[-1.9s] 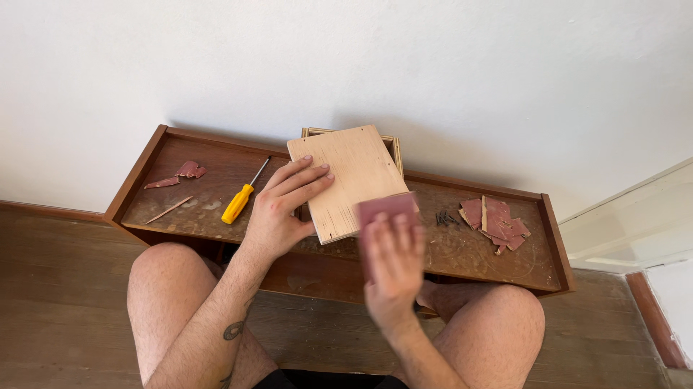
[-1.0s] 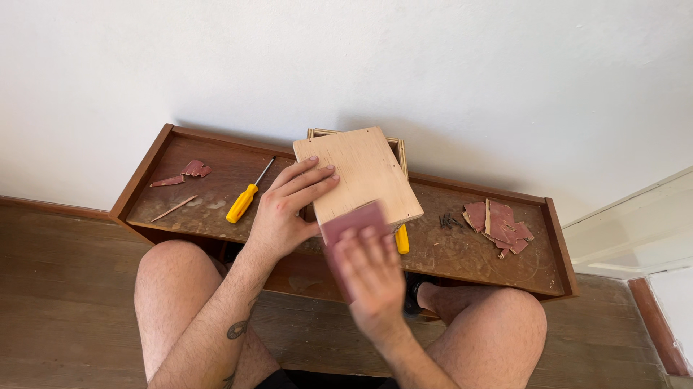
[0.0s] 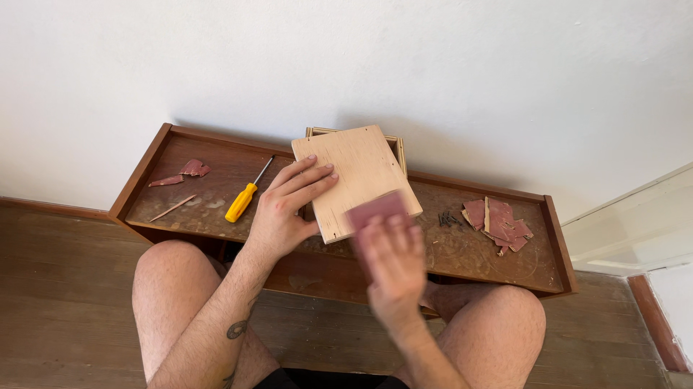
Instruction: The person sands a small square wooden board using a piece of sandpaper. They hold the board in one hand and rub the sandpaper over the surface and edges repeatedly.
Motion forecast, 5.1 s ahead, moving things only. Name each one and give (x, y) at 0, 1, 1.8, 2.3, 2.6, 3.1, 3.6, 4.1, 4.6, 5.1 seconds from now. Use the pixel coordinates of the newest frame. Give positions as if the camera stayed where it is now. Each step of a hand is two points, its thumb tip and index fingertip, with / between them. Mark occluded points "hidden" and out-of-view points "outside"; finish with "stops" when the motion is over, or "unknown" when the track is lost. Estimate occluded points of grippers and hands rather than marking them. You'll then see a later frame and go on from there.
square plywood board: (356, 183) (357, 183) (356, 183) (357, 184) (357, 184) (357, 183) (356, 183) (356, 183) (298, 126) (314, 164)
maroon folded sandpaper sheet: (382, 232) (385, 228) (387, 230) (347, 251) (400, 225) (352, 246) (359, 237) (402, 219) (486, 237) (397, 200)
left hand: (336, 208)/(336, 178) (337, 209)/(336, 178) (336, 206)/(336, 179) (339, 210)/(336, 179) (335, 208)/(336, 179) (339, 210)/(336, 178) (338, 211)/(336, 179) (328, 203)/(335, 177) (260, 154)/(261, 185) (250, 147)/(270, 145)
right hand: (389, 256)/(369, 227) (382, 248)/(369, 224) (387, 254)/(373, 224) (334, 270)/(330, 253) (394, 244)/(387, 219) (346, 267)/(335, 248) (368, 259)/(344, 237) (408, 242)/(391, 214) (478, 255)/(503, 230) (389, 227)/(373, 201)

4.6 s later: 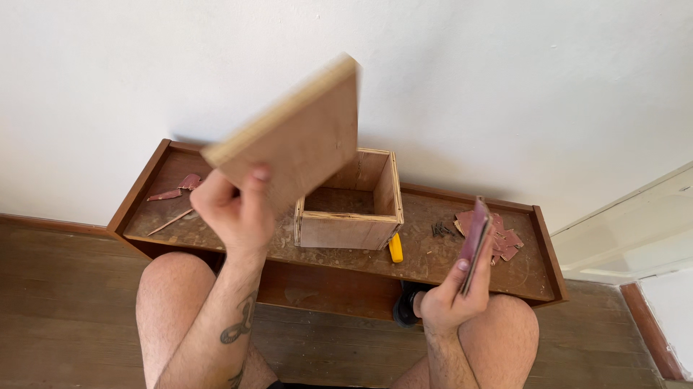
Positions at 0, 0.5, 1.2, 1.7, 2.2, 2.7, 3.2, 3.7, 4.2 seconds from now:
square plywood board: (295, 140) (310, 176) (320, 183) (350, 217) (360, 228) (364, 224) (354, 214) (347, 208) (338, 203)
maroon folded sandpaper sheet: (475, 244) (390, 210) (345, 236) (376, 191) (376, 186) (368, 193) (359, 207) (348, 191) (350, 188)
left hand: (259, 167)/(259, 196) (249, 160)/(268, 158) (242, 172)/(271, 146) (310, 180)/(335, 171) (307, 198)/(330, 174) (301, 191)/(334, 197) (286, 188)/(316, 204) (278, 186)/(310, 186) (261, 178)/(297, 158)
right hand: (468, 262)/(491, 237) (383, 236)/(367, 211) (340, 278)/(320, 252) (378, 217)/(355, 174) (358, 211)/(357, 170) (359, 227)/(345, 178) (359, 238)/(340, 192) (328, 221)/(327, 175) (338, 221)/(330, 172)

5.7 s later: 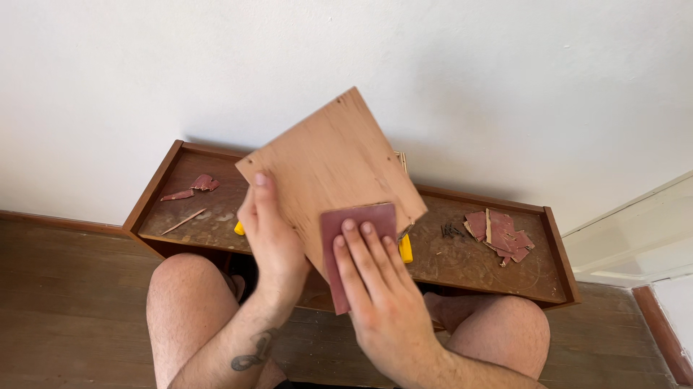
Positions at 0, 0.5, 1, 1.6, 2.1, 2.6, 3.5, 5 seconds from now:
square plywood board: (334, 184) (362, 199) (385, 244) (359, 205) (355, 203) (369, 223) (392, 273) (384, 231)
maroon folded sandpaper sheet: (360, 253) (376, 236) (414, 202) (374, 244) (384, 245) (404, 236) (432, 229) (369, 240)
left hand: (257, 177)/(291, 172) (290, 182)/(319, 182) (338, 216)/(348, 246) (292, 192)/(310, 211) (285, 199)/(301, 230) (304, 216)/(309, 251) (347, 259)/(345, 288) (327, 220)/(344, 242)
right hand: (357, 288)/(339, 241) (370, 272)/(355, 222) (383, 243)/(394, 185) (361, 286)/(355, 233) (373, 281)/(364, 231) (383, 270)/(383, 221) (398, 262)/(410, 212) (350, 281)/(350, 239)

